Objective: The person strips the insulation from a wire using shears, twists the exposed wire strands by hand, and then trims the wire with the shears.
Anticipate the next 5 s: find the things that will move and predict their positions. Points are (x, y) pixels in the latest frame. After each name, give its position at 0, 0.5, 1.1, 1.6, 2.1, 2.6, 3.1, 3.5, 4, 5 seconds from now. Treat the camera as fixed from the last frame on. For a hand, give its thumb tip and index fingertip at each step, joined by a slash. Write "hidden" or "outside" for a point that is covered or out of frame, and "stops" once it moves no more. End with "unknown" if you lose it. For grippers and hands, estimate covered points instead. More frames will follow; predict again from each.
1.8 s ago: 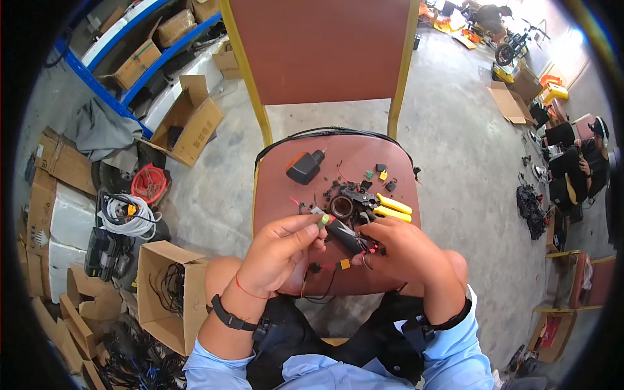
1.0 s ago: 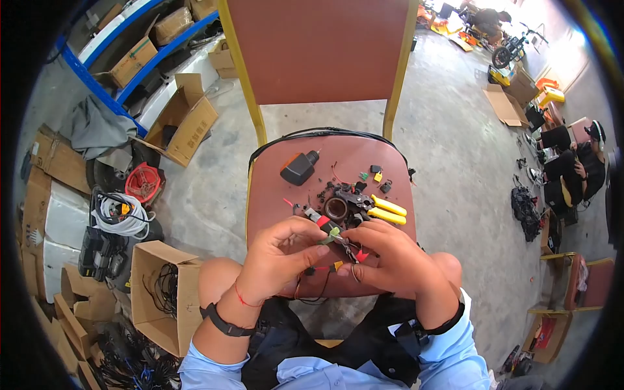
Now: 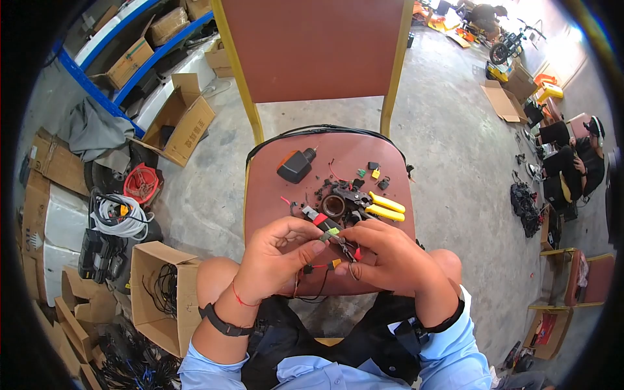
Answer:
left hand: (318, 248)/(321, 229) (320, 248)/(322, 234) (321, 247)/(325, 235) (312, 241)/(318, 234) (309, 243)/(314, 234) (308, 239)/(312, 236) (302, 237)/(308, 235) (305, 238)/(310, 238) (303, 236)/(307, 239) (319, 240)/(316, 223)
right hand: (342, 272)/(341, 236) (342, 278)/(343, 257) (340, 279)/(339, 246) (337, 278)/(338, 250) (336, 276)/(341, 254) (332, 281)/(336, 252) (336, 276)/(336, 252) (335, 279)/(335, 252) (336, 277)/(332, 250) (341, 268)/(344, 250)

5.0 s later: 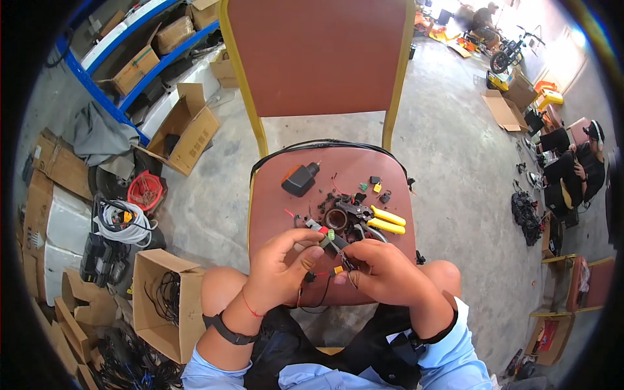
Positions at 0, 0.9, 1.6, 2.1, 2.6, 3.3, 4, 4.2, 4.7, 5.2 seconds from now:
wire with green connector: (328, 238) (329, 246) (325, 244) (328, 248) (330, 251) (327, 252) (326, 257) (327, 260) (323, 262) (322, 267)
small metal shears: (346, 262) (342, 265) (341, 264) (343, 268) (342, 270) (341, 271) (340, 275) (340, 277) stops
left hand: (322, 253)/(319, 237) (316, 256)/(317, 248) (313, 255)/(313, 247) (314, 254)/(313, 251) (309, 257)/(316, 251) (308, 256)/(314, 253) (319, 261)/(313, 258) (312, 263)/(314, 258) (314, 265)/(311, 266) (316, 271)/(312, 271)
right hand: (343, 279)/(346, 262) (336, 285)/(338, 256) (340, 284)/(341, 261) (342, 284)/(341, 261) (343, 286)/(341, 265) (346, 286)/(342, 269) (344, 292)/(336, 267) (342, 293)/(335, 267) (344, 293)/(334, 269) (346, 296)/(339, 277)

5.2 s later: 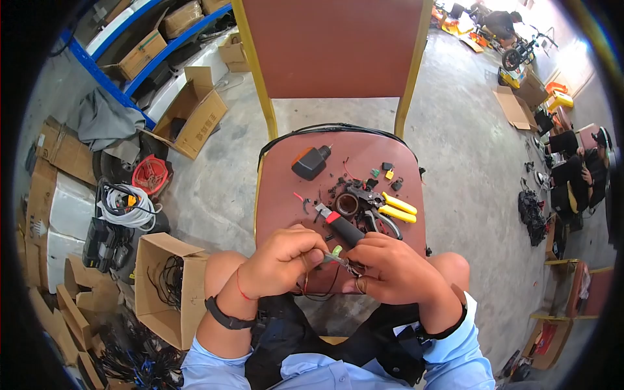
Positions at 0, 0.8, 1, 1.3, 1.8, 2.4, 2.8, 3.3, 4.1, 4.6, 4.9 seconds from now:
wire with green connector: (334, 253) (341, 227) (342, 233) (345, 238) (342, 236) (342, 237) (341, 237) (340, 238) (341, 241) (337, 241) (339, 230)
small metal shears: (350, 268) (357, 252) (355, 252) (353, 256) (353, 256) (353, 256) (353, 257) (353, 256) (353, 259) (353, 260) (357, 254)
left hand: (327, 257)/(323, 257) (330, 242)/(326, 230) (326, 243)/(327, 235) (316, 246)/(331, 236) (318, 247)/(329, 235) (312, 249)/(327, 236) (314, 249)/(330, 236) (311, 247)/(328, 239) (313, 249)/(329, 239) (314, 249)/(327, 243) (332, 245)/(330, 234)
right hand: (357, 284)/(351, 264) (354, 267)/(353, 244) (352, 270)/(352, 244) (353, 274)/(354, 245) (348, 275)/(351, 248) (350, 274)/(351, 247) (352, 275)/(354, 249) (350, 274)/(351, 246) (352, 276)/(348, 249) (355, 277)/(346, 250) (355, 271)/(355, 251)

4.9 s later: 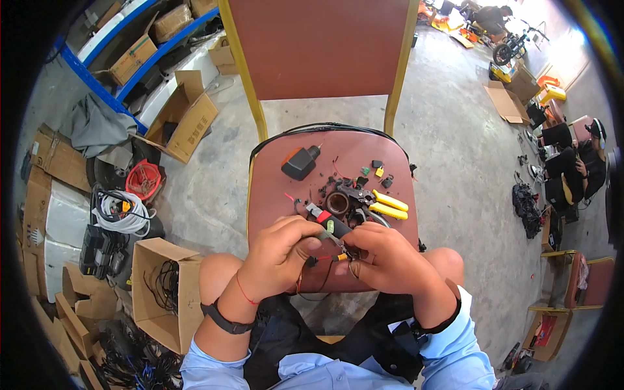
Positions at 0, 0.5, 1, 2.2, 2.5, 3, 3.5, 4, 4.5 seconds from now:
wire with green connector: (328, 229) (329, 229) (331, 237) (332, 239) (331, 239) (332, 242) (328, 241) (327, 243) (330, 251)
left hand: (322, 244)/(319, 233) (322, 247)/(316, 234) (315, 245)/(318, 237) (307, 245)/(319, 238) (309, 246)/(319, 239) (307, 247)/(317, 241) (303, 250)/(316, 242) (304, 250)/(317, 244) (307, 258)/(318, 251)

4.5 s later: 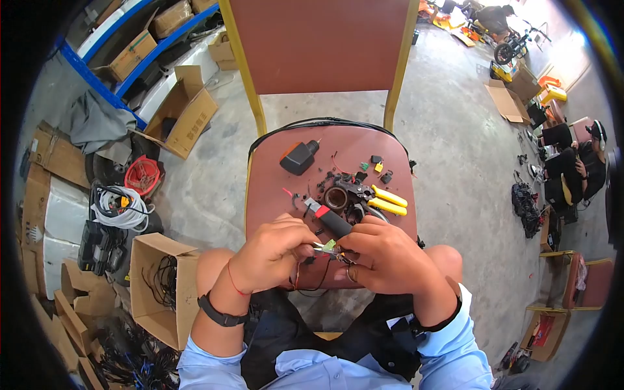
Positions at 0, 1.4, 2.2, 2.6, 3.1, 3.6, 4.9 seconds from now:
wire with green connector: (328, 246) (333, 227) (330, 226) (333, 231) (330, 230) (332, 232) (325, 237)
left hand: (305, 252)/(316, 245) (317, 237)/(316, 229) (317, 239)/(313, 229) (315, 237)/(314, 230) (312, 239)/(315, 232) (308, 242)/(316, 233) (301, 245)/(315, 238)

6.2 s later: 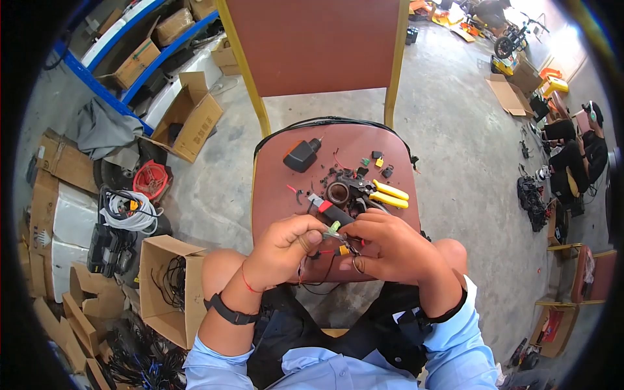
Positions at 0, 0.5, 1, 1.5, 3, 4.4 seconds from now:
wire with green connector: (331, 228) (326, 226) (318, 210) (318, 208) (316, 202) (323, 208)
small metal shears: (350, 247) (353, 242) (366, 231) (353, 244) (338, 233) (340, 233)
left hand: (321, 235)/(330, 236) (322, 239)/(318, 226) (312, 227)/(311, 214) (318, 226)/(310, 210) (315, 220)/(306, 205) (316, 221)/(312, 207)
right hand: (356, 261)/(343, 236) (358, 258)/(350, 232) (352, 250)/(354, 230) (357, 255)/(344, 231) (340, 254)/(340, 227) (340, 258)/(339, 230)

